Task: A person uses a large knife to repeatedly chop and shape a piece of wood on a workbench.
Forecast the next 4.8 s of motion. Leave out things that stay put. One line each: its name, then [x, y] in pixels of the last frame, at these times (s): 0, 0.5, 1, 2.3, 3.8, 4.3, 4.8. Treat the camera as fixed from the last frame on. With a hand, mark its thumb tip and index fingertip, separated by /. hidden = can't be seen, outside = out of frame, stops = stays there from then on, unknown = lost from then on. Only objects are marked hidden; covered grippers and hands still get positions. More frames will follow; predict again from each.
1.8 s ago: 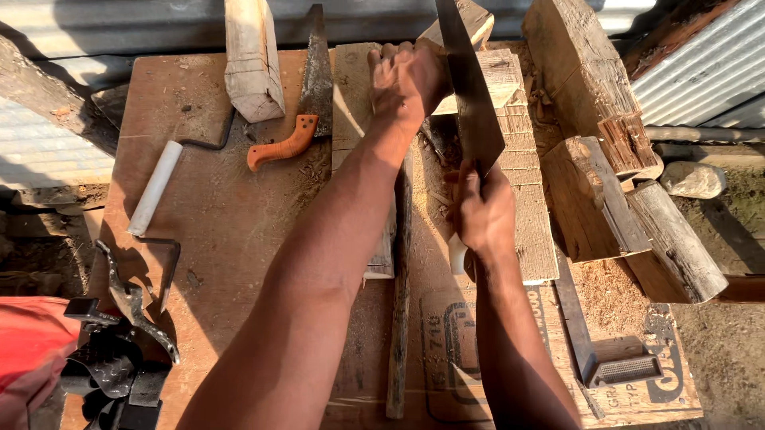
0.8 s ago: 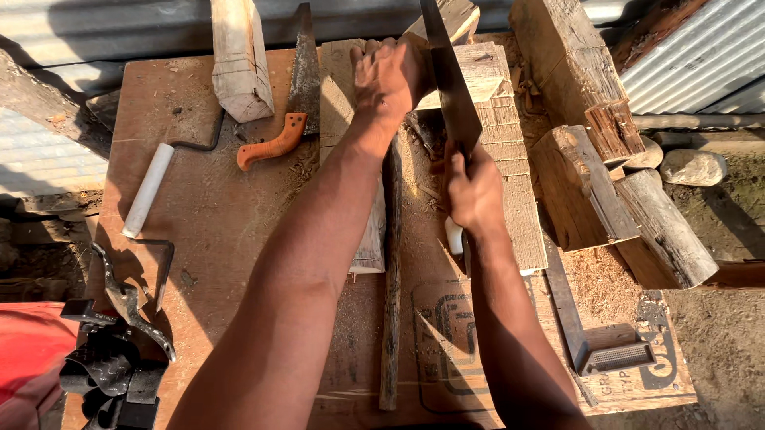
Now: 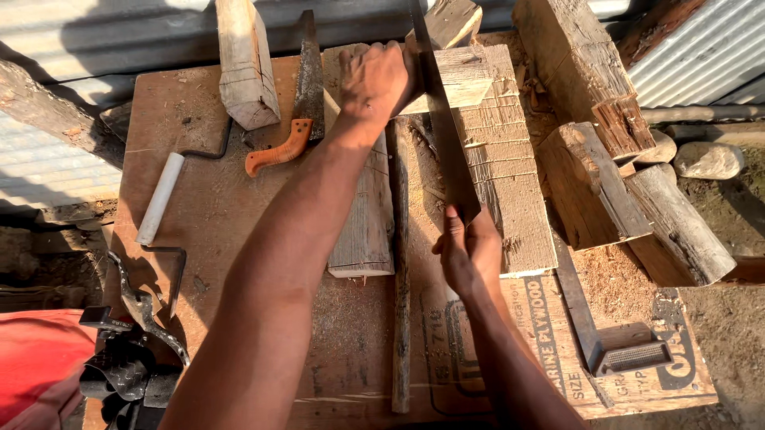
large dark-bladed hand saw with white handle: [448, 149] [445, 120] [454, 142] [449, 162] [459, 163] [441, 108] [447, 120]
left hand: [392, 60]/[395, 54] [396, 107]/[395, 68] [389, 92]/[396, 60] [397, 56]/[416, 82] [400, 52]/[409, 67] [400, 57]/[409, 81] [399, 55]/[407, 81]
right hand: [448, 211]/[444, 216] [448, 161]/[439, 180] [448, 185]/[438, 198] [454, 213]/[433, 232] [459, 216]/[440, 228] [440, 164]/[430, 172] [440, 186]/[459, 164]

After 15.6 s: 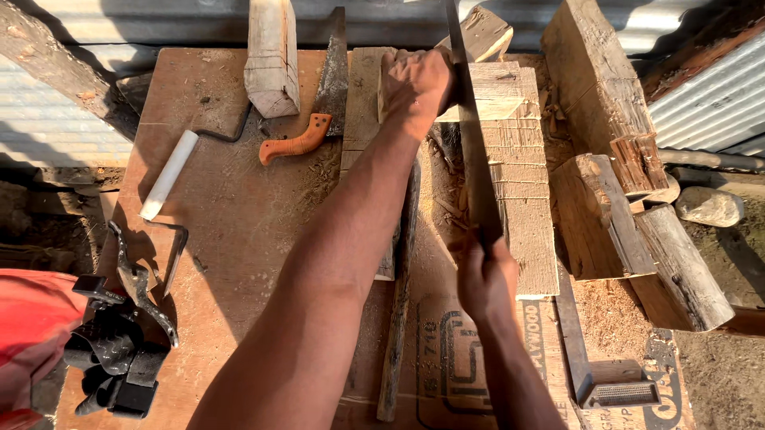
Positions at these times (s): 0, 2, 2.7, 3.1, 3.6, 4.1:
large dark-bladed hand saw with white handle: [477, 165] [474, 117] [479, 121] [480, 121] [481, 118] [482, 126]
left hand: [421, 80]/[423, 97] [434, 71]/[434, 84] [436, 88]/[437, 67] [428, 101]/[439, 58] [429, 99]/[438, 57] [417, 110]/[436, 70]
right hand: [474, 226]/[453, 240] [467, 175]/[462, 164] [471, 170]/[470, 180] stops

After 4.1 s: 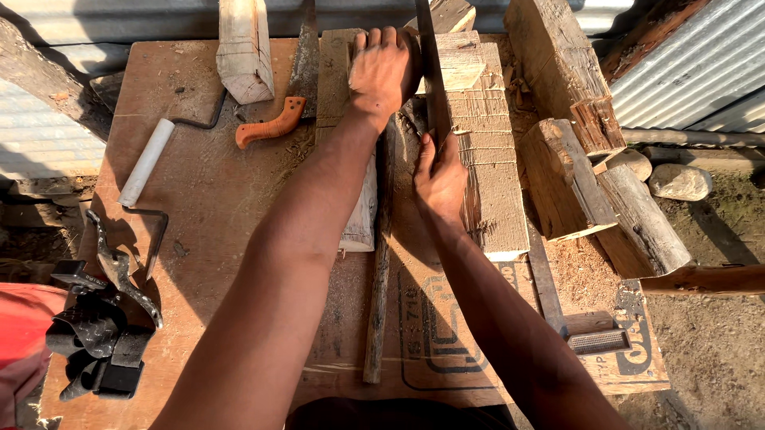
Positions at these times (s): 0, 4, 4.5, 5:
large dark-bladed hand saw with white handle: [436, 93] [433, 93] [434, 95] [432, 110]
left hand: [381, 91]/[396, 51] [377, 43]/[346, 36] [381, 82]/[352, 38] [393, 63]/[398, 43]
right hand: [430, 138]/[431, 147] [426, 157]/[431, 155] [420, 152]/[425, 152] [423, 169]/[426, 159]

